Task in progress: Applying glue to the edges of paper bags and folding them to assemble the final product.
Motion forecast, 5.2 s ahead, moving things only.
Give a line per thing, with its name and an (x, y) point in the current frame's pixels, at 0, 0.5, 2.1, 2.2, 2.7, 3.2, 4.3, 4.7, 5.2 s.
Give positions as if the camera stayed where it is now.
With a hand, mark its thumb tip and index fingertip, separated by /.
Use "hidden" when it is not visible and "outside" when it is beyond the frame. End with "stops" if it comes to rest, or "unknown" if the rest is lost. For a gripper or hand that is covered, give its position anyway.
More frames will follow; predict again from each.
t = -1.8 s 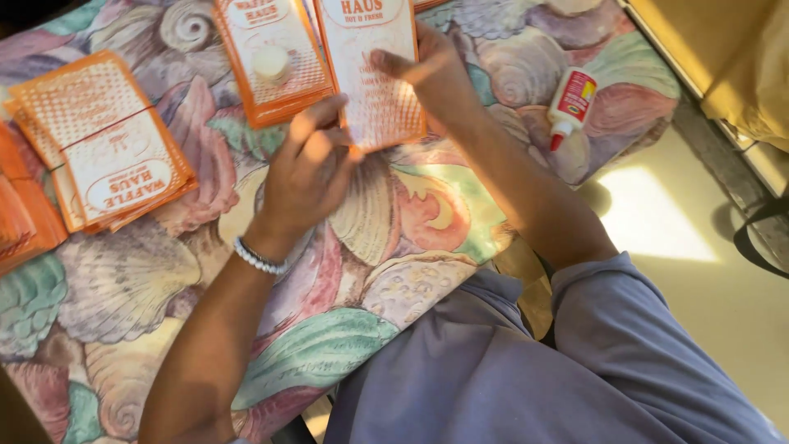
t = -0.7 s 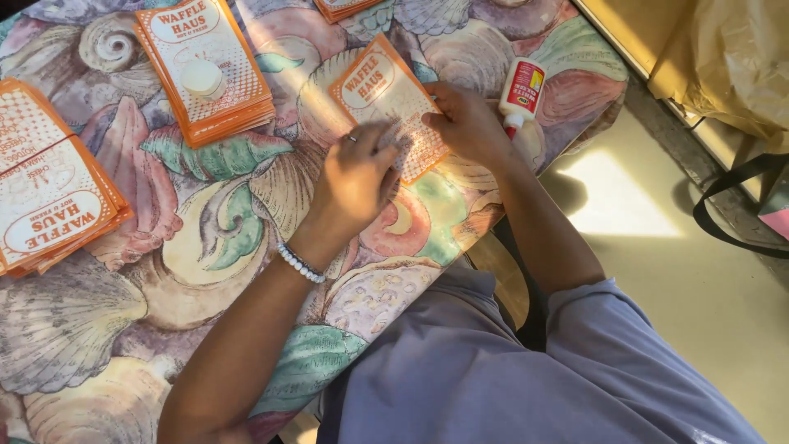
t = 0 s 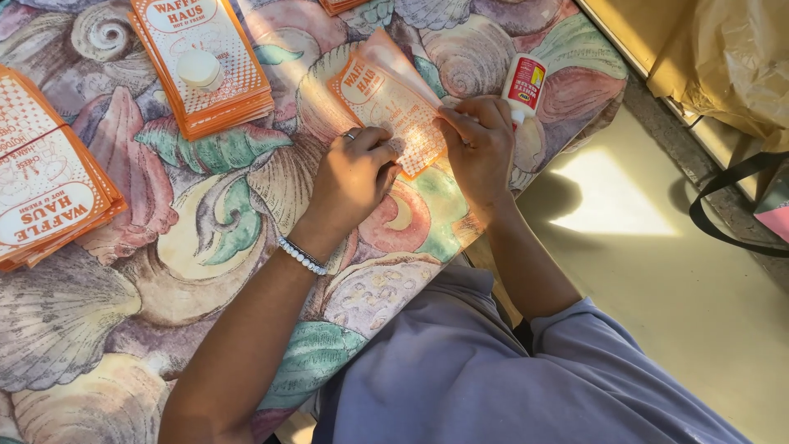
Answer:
white glue bottle with red nozzle: (524, 86) (524, 86) hidden (545, 162) (416, 232) (424, 214) (411, 237) (431, 224) (451, 203)
orange and white Waffle Haus paper bag: (392, 101) (376, 116) (367, 164) (366, 163) (368, 163) (372, 159) (378, 165) stops
left hand: (398, 169)/(394, 162) (372, 144)/(383, 137) (360, 226)/(385, 186) (358, 242)/(386, 189) (351, 252)/(391, 186) stops
right hand: (438, 115)/(441, 110) (424, 149)/(422, 156) unknown

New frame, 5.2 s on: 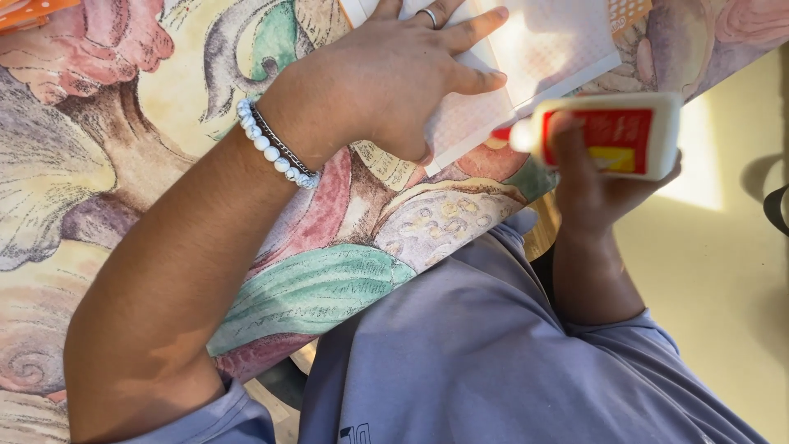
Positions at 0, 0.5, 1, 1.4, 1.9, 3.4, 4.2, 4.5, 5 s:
white glue bottle with red nozzle: (598, 136) (625, 119) (701, 107) (739, 81) hidden (568, 184) (568, 186) (649, 140) (631, 146)
orange and white Waffle Haus paper bag: (491, 47) (495, 52) (483, 70) (508, 43) (518, 38) (506, 66) (502, 68) stops
left hand: (414, 160)/(501, 80) (414, 164)/(498, 84) (463, 133)/(492, 76) (498, 93)/(543, 32) (509, 104)/(546, 37) (456, 174)/(513, 56) stops
right hand: (565, 115)/(652, 129) (585, 99)/(633, 99) (681, 89)/(767, 84) (728, 59)/(706, 78) outside (527, 169)/(552, 163) (538, 167)/(559, 158) (608, 120)/(651, 117) (595, 124)/(635, 122)

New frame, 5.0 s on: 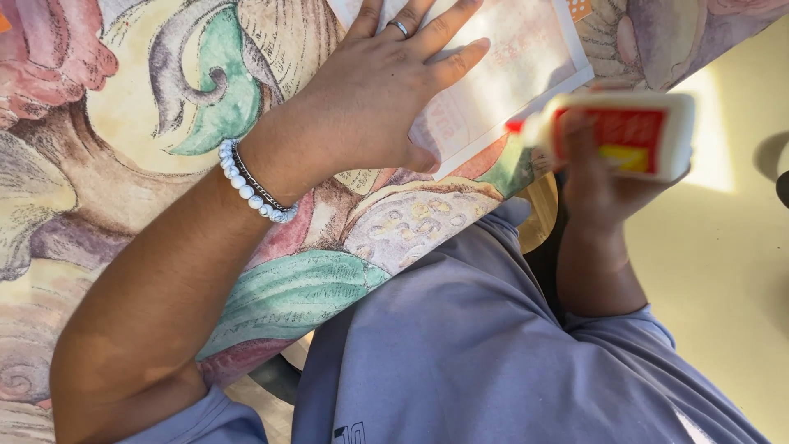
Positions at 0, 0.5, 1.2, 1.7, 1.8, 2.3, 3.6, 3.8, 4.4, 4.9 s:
white glue bottle with red nozzle: (610, 134) (635, 130) (704, 90) (707, 2) outside outside stops
orange and white Waffle Haus paper bag: (469, 59) (466, 54) (459, 54) (463, 43) (459, 40) (454, 20) (553, 99) (489, 132) (476, 215) (581, 68)
left hand: (426, 171)/(482, 45) (428, 171)/(482, 43) (428, 171)/(483, 42) (444, 148)/(488, 31) (450, 121)/(488, 55) (414, 128)/(479, 109) outside (431, 9)/(468, 90) (480, 152)/(492, 130) (493, 58)/(491, 27)
right hand: (573, 113)/(615, 109) (606, 94)/(639, 89) (674, 65)/(737, 78) outside outside outside outside (575, 70)/(537, 6) (547, 141)/(515, 119) (771, 82)/outside

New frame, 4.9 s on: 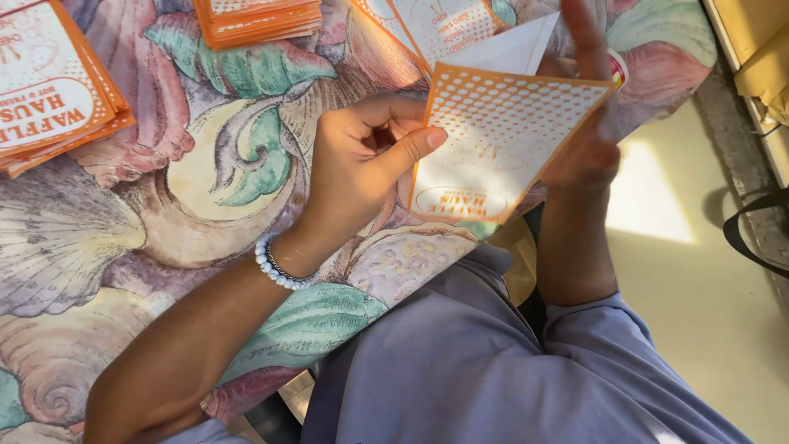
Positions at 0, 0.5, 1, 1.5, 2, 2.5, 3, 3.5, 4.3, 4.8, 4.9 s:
orange and white Waffle Haus paper bag: (499, 138) (478, 142) (471, 155) (462, 154) (419, 137) (388, 109) (437, 81) (432, 96) (435, 102) (365, 176) (360, 176)
left hand: (441, 133)/(438, 116) (443, 133)/(443, 104) (434, 125)/(436, 107) (422, 108)/(428, 98) (380, 74)/(386, 73) (317, 32)/(318, 47) (370, 59)/(328, 109) (356, 60)/(359, 58) (354, 58)/(355, 58) (325, 222)/(310, 172) (352, 251)/(330, 189)
right hand: (610, 141)/(579, 5) (499, 132)/(606, 18) (525, 106)/(660, 9) (524, 102)/(612, 8) (437, 93)/(486, 6) (412, 139)/(456, 21) (505, 114)/(548, 8) (507, 67)/outside (509, 72)/(588, 1) (385, 112)/(379, 79) (381, 116)/(371, 85)

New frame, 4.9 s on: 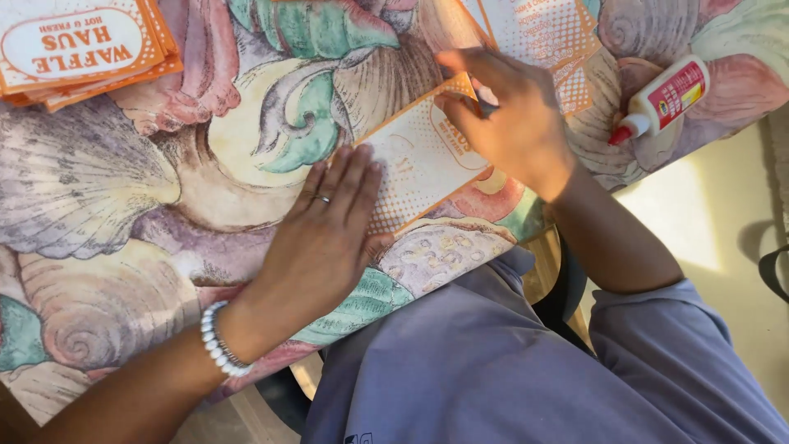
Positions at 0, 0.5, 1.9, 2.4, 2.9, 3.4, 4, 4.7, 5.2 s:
orange and white Waffle Haus paper bag: (417, 158) (396, 166) (435, 172) (753, 66) (740, 54) (757, 54) outside stops
orange and white Waffle Haus paper bag: (536, 25) (536, 25) (536, 25) (536, 25) (536, 25) (522, 25) (528, 8) (522, 22) (498, 35)
left hand: (393, 234)/(380, 166) (384, 234)/(359, 169) (447, 337)/(461, 287) (428, 299)/(444, 248) (427, 290)/(443, 241) (497, 114)/(512, 67) (493, 87)/(523, 9) (473, 38)/(471, 39) (495, 97)/(478, 71)
right hand: (443, 94)/(442, 59) (425, 131)/(406, 114) (503, 224)/(518, 184) outside (722, 45)/(747, 67) unknown

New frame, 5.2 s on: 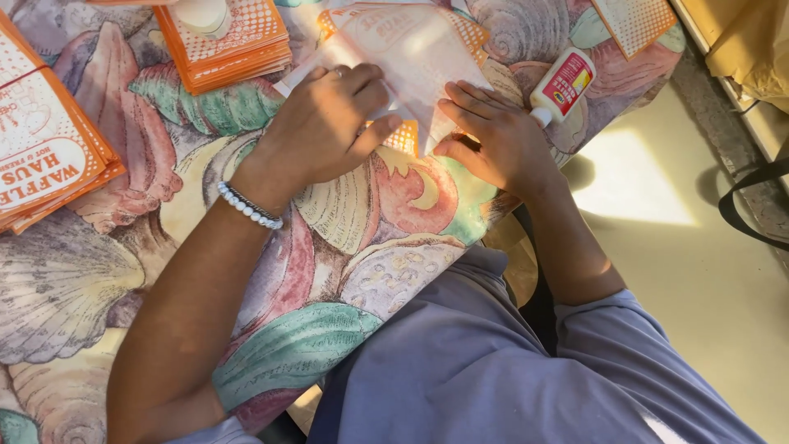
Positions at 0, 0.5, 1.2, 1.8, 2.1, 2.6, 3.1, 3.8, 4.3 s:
white glue bottle with red nozzle: (562, 86) (562, 86) (582, 82) (466, 175) (460, 175) (476, 182) (481, 181) (525, 125) (527, 125)
orange and white Waffle Haus paper bag: (388, 74) (408, 97) (404, 104) (403, 110) (398, 116) (399, 118) stops
left hand: (398, 124)/(382, 106) (405, 152)/(430, 102) (404, 162)/(432, 119) (393, 205)/(429, 125) stops
right hand: (439, 146)/(442, 105) (466, 117)/(467, 97) (574, 74)/(587, 71) (435, 183)/(473, 159) (426, 192)/(461, 162) (449, 178)/(511, 149) (457, 177)/(523, 161) (500, 126)/(552, 131) (503, 119)/(535, 132)

